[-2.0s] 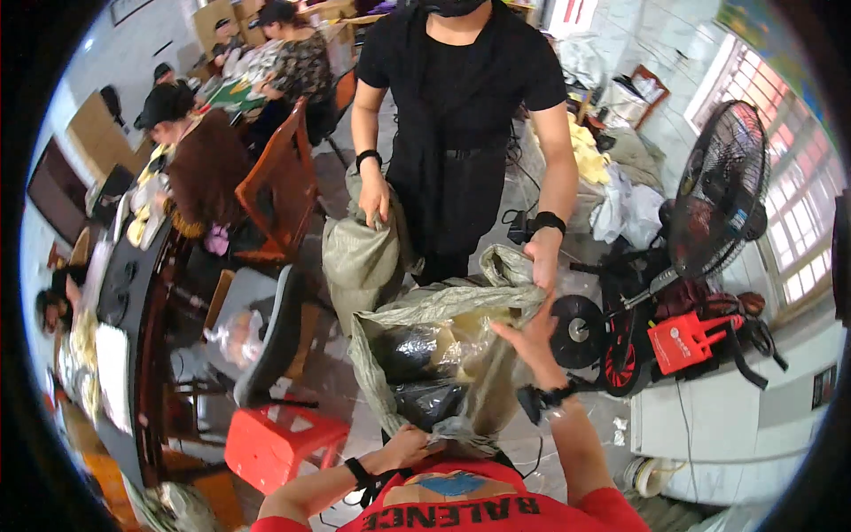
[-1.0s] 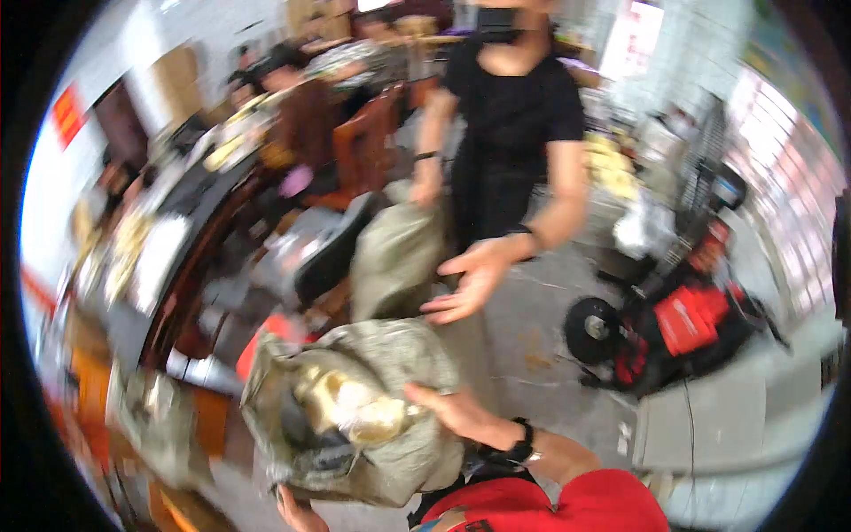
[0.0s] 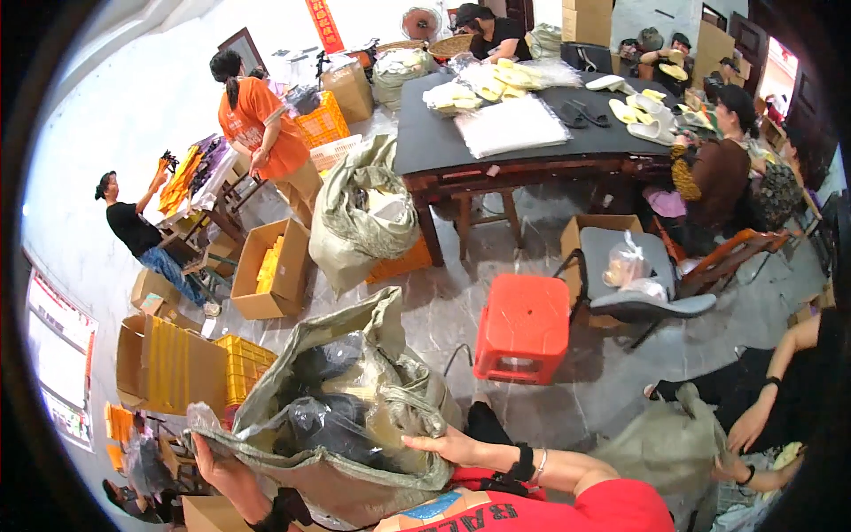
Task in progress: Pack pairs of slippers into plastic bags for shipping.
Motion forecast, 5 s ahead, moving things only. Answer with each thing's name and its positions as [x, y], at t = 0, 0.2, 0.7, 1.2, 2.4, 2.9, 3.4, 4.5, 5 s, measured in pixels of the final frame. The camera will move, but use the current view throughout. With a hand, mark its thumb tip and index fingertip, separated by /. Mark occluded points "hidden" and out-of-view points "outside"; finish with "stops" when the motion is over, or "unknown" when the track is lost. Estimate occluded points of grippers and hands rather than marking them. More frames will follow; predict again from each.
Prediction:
green woven sack of slippers: [339, 415] [323, 370] [347, 279] [340, 251] [356, 265] [365, 259] [364, 293] [274, 225] [336, 73]
left hand: [193, 436]/[202, 414] [180, 425]/[183, 407] [217, 296]/[230, 289] [312, 265]/[315, 270] [311, 284]/[307, 280] [320, 284]/[309, 291] [325, 286]/[316, 298] [179, 237]/[174, 240] [212, 111]/[204, 108]
right hand: [405, 439]/[393, 424] [372, 385]/[363, 379] [370, 271]/[378, 282] [345, 277]/[351, 272] [369, 276]/[368, 284] [399, 253]/[407, 256] [434, 237]/[439, 239] [312, 199]/[300, 205] [395, 70]/[378, 68]

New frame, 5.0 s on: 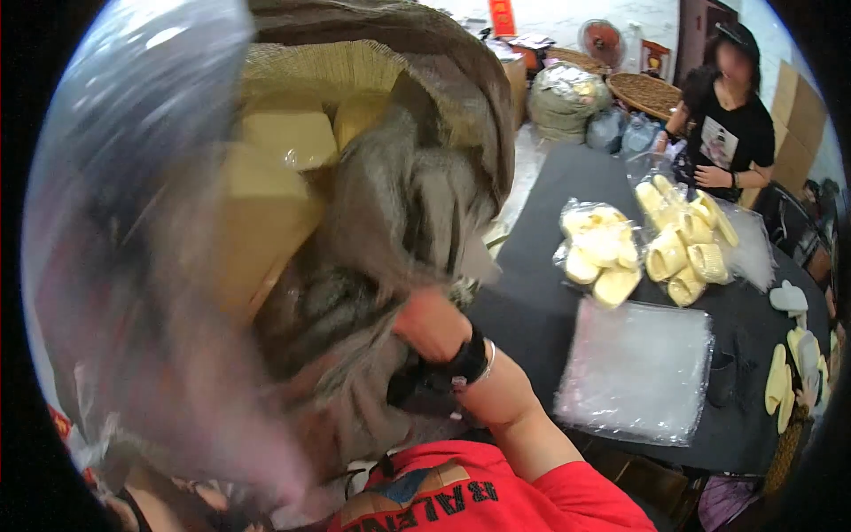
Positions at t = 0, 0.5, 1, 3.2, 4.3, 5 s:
green woven sack of slippers: [346, 226] [459, 203] [439, 208] [523, 205] [603, 214] [590, 207]
stack of clear plastic bags: [634, 370] [634, 370] [634, 370] [634, 370] [655, 364] [653, 371]
left hand: [130, 284]/[125, 262] [396, 41]/[395, 36] [241, 310]/[242, 305] [440, 283]/[444, 281] [582, 350]/[571, 336] [583, 367]/[571, 350]
right hand: [490, 277]/[441, 269] [609, 164]/[593, 164] [640, 182]/[623, 179] [618, 289]/[607, 279] [663, 391]/[690, 379] [669, 393]/[666, 388]

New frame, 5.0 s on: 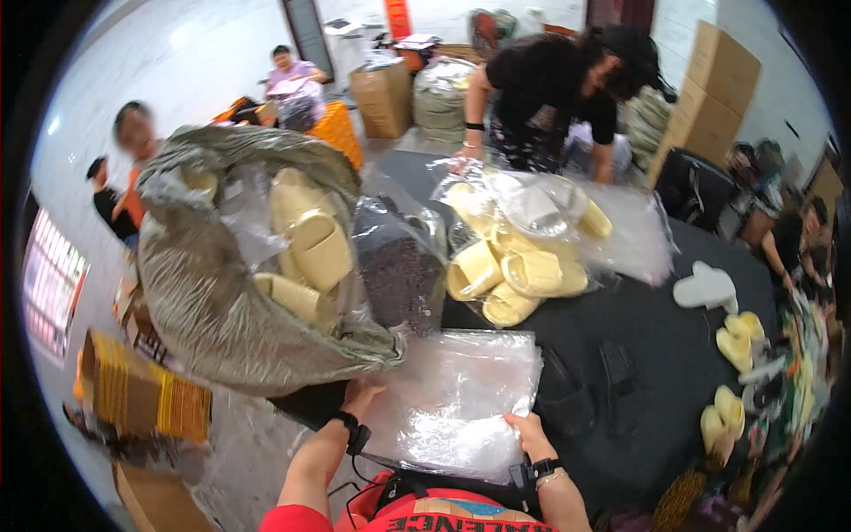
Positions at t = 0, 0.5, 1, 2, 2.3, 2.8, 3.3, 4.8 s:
stack of clear plastic bags: [449, 402] [520, 391] [509, 402] [526, 396] stops
pair of black slippers: [396, 273] [396, 273] [396, 273] [396, 273] [407, 264] [439, 296] [487, 394] [503, 408]
clear plastic bag: [396, 253] [396, 253] [396, 253] [396, 253] [405, 252] [448, 281] [479, 392] [489, 404]
left hand: [384, 392]/[376, 374] [448, 380]/[435, 356] [436, 383]/[417, 361] [393, 257]/[358, 236] [387, 265]/[378, 266] [343, 255]/[348, 257] [408, 293]/[415, 292] [480, 424]/[495, 396]
right hand: [505, 417]/[505, 409] [582, 407]/[582, 397] [562, 424]/[574, 417] [507, 458]/[536, 425] [504, 459]/[533, 424] [548, 423]/[571, 391] [563, 426]/[557, 422] [559, 430]/[555, 432]

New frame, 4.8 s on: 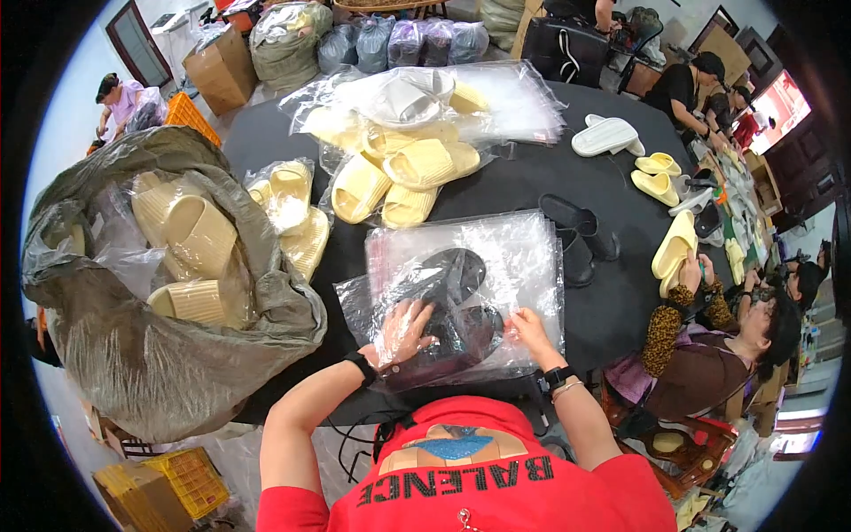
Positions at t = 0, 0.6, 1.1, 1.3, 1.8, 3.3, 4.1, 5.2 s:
pair of black slippers: [447, 314] [366, 336] [362, 331] [455, 299] [417, 295] [507, 298] hidden [633, 211]
clear plastic bag: [432, 317] [474, 312] [480, 285] [476, 298] [476, 298] hidden hidden hidden
pair of yellow slippers: [189, 250] [189, 250] [189, 250] [189, 250] [189, 250] [189, 250] [169, 281] [300, 524]
clear plastic bag: [175, 247] [175, 247] [175, 247] [175, 247] [175, 247] [175, 247] [178, 244] [323, 250]
left hand: [433, 340]/[433, 305] [332, 360]/[336, 344] [338, 355]/[335, 341] [412, 325]/[414, 308] [407, 302]/[400, 301] [493, 313]/[503, 301] [208, 287]/[174, 285] [247, 315]/[231, 274]
right hand: [512, 314]/[509, 316] [538, 307]/[533, 315] [538, 320]/[540, 313] [516, 348]/[528, 321] [511, 358]/[520, 332] [539, 348]/[544, 303] [613, 245]/[618, 230] [529, 325]/[546, 267]

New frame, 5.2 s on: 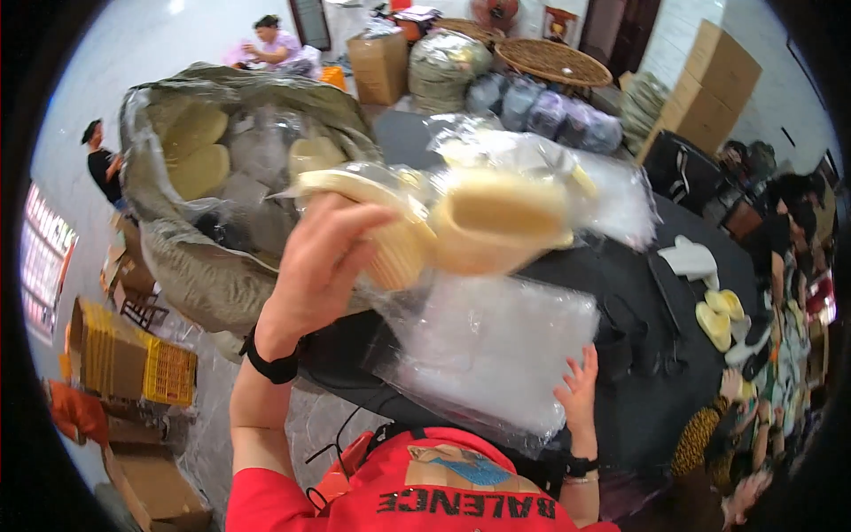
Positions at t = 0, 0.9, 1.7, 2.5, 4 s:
pair of yellow slippers: [439, 223] [487, 365] [427, 356] [519, 387] [538, 366]
clear plastic bag: [428, 237] [481, 367] [488, 364] [624, 181] [624, 181]
left hand: [364, 236]/[378, 199] [430, 368]/[439, 351] [430, 371]/[440, 352] [505, 393]/[520, 379] [533, 372]/[548, 362]
right hand: [551, 390]/[588, 348] [551, 395]/[568, 385] [568, 400]/[563, 401] [527, 429]/[530, 421] [570, 405]/[581, 388]

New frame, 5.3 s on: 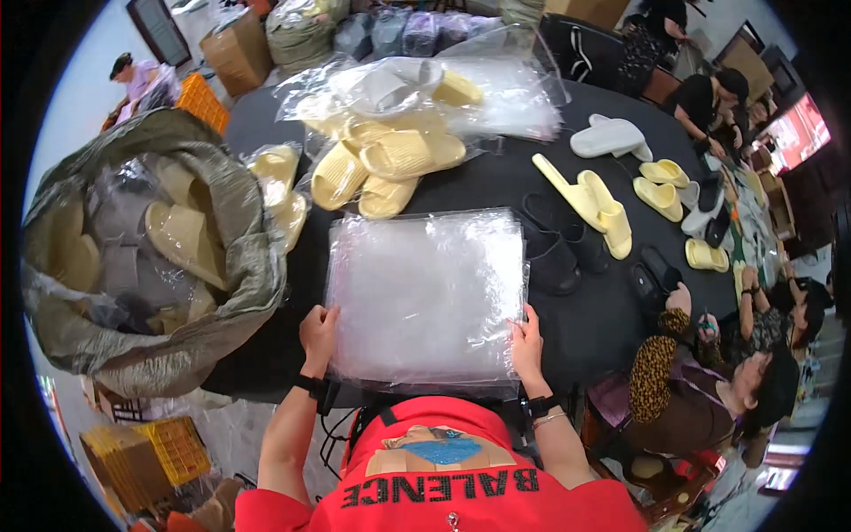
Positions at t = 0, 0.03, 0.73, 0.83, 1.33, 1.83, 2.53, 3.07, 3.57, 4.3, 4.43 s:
stack of clear plastic bags: [425, 299] [428, 299] [433, 302] [434, 300] [430, 312] [424, 319] [429, 306] stops
bagged pair of yellow slippers: [186, 229] [186, 229] [186, 229] [186, 229] [186, 229] [186, 229] [177, 220] [184, 193] [235, 206] [419, 328] [419, 326]
left hand: [339, 307]/[331, 318] [340, 308]/[331, 320] [390, 248]/[379, 220] [421, 240]/[413, 215] [455, 261]/[447, 230] [445, 286]/[425, 265] [192, 250]/[155, 265] [208, 233]/[199, 235] [171, 271]/[177, 242] [334, 343]/[341, 339] [338, 322]/[342, 309]
right hand: [517, 326]/[523, 309] [520, 326]/[526, 307] [505, 321]/[527, 295] [505, 322]/[530, 298] [504, 328]/[529, 305] [502, 319]/[525, 301] [506, 306]/[529, 286] [453, 378]/[466, 334] [463, 349]/[470, 318] [494, 326]/[501, 309] [496, 324]/[501, 310]

